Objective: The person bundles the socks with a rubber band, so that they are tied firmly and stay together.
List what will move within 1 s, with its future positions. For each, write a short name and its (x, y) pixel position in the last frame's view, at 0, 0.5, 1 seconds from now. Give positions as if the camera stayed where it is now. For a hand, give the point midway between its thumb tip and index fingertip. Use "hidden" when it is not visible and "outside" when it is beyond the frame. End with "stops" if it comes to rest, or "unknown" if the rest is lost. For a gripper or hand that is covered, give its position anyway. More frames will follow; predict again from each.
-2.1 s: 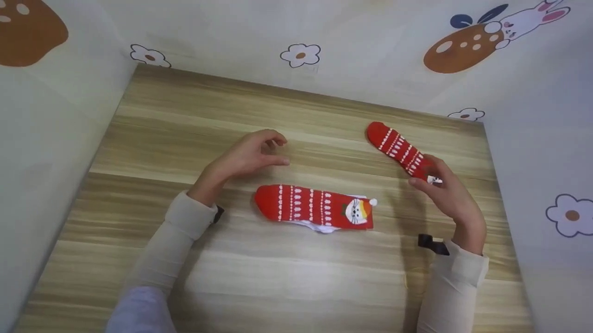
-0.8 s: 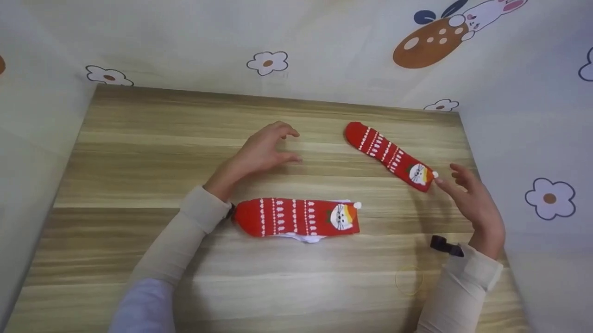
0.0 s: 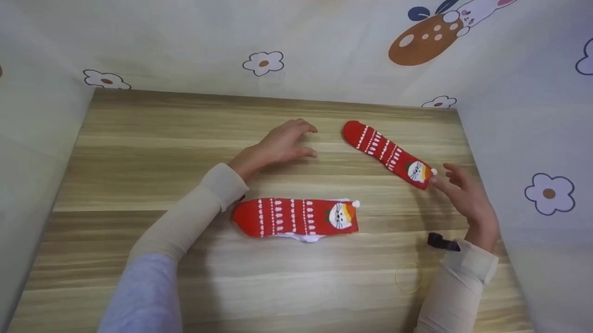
left hand: (313, 146) (325, 143) (332, 137)

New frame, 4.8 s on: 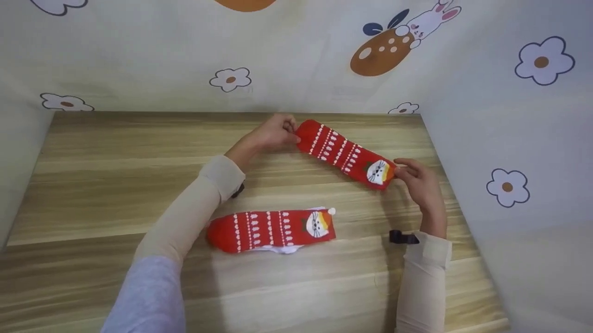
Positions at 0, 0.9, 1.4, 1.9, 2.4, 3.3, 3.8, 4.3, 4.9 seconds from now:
red patterned sock with cat face: (345, 154) (334, 157) (329, 158) (323, 160) (316, 163) (308, 163) (305, 166) (302, 174) (296, 185)
left hand: (296, 140) (287, 141) (280, 143) (273, 145) (264, 150) (254, 152) (250, 159) (245, 169) (237, 188)
right hand: (391, 167) (384, 168) (379, 168) (375, 170) (369, 171) (364, 172) (362, 172) (359, 174) (354, 180)

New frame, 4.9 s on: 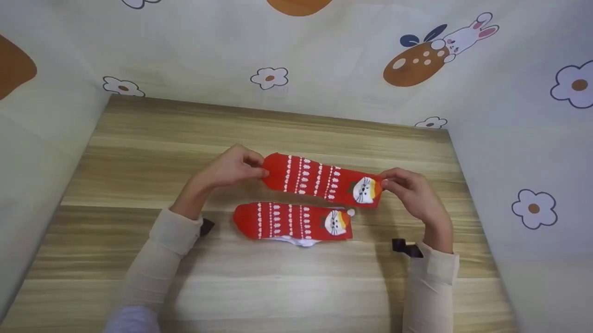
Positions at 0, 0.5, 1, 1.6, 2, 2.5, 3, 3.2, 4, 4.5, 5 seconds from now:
red patterned sock with cat face: (321, 180) (314, 188) (307, 197) (297, 216) (294, 220) stops
left hand: (265, 177) (258, 187) (249, 199) (234, 218) (231, 225) (229, 229) (230, 224) (239, 215) (291, 221) (301, 228) (306, 232)
right hand: (377, 184) (369, 188) (362, 195) (350, 208) (347, 212) (346, 215) (349, 214) (352, 210) (356, 200) (366, 211) (380, 226)

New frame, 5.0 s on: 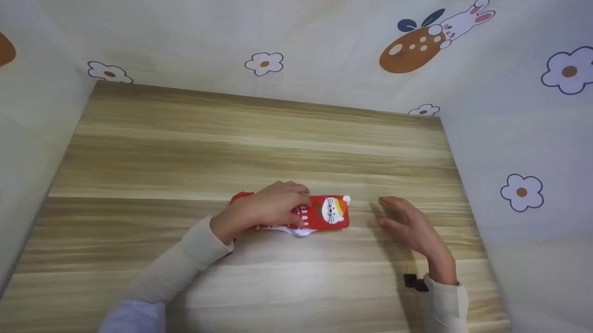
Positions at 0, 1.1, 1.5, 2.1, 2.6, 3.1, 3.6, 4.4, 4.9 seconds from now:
yellow rubber band: (394, 272) (394, 272) (394, 272) (394, 272) (398, 265) (397, 253) (403, 238) (409, 220) (414, 226)
left hand: (304, 220) (305, 223) (307, 220) (307, 220) (308, 219) (310, 213) stops
right hand: (376, 212) (393, 244) (394, 256) (396, 257) (397, 254) (398, 245) (402, 228) (406, 215) (406, 222)

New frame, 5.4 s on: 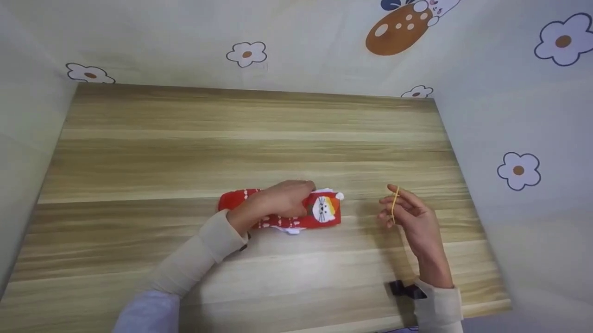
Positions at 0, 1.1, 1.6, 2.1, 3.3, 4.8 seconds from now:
red patterned sock with cat face: (281, 209) (284, 209) (285, 208) (288, 208) (292, 205) (301, 202)
stack of red and white socks: (286, 228) (288, 227) (290, 226) (291, 226) (291, 208) (299, 204)
yellow rubber band: (395, 203) (364, 199) (351, 201) (341, 199) stops
left hand: (310, 209) (323, 205) (323, 206) (323, 208) (335, 201) (334, 189)
right hand: (385, 198) (358, 203) (345, 204) (338, 201) (329, 205) (331, 204)

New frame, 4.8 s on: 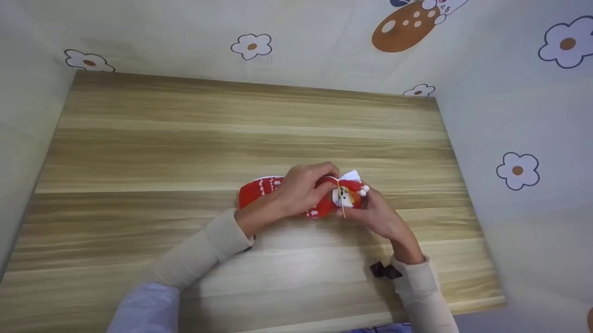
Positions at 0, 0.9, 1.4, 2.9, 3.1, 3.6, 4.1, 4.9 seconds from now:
red patterned sock with cat face: (304, 197) (301, 197) (296, 195) (295, 195) (295, 195) (294, 195) (294, 187) (293, 183)
yellow rubber band: (340, 196) (339, 193) (333, 194) (333, 201) (333, 201) hidden hidden (329, 179)
left hand: (337, 184) (335, 186) (332, 185) (325, 215) (324, 215) (324, 207) (326, 193) (322, 188)
right hand: (333, 200) (335, 192) (335, 192) (355, 188) (358, 188) (365, 187) (365, 190) (326, 194)

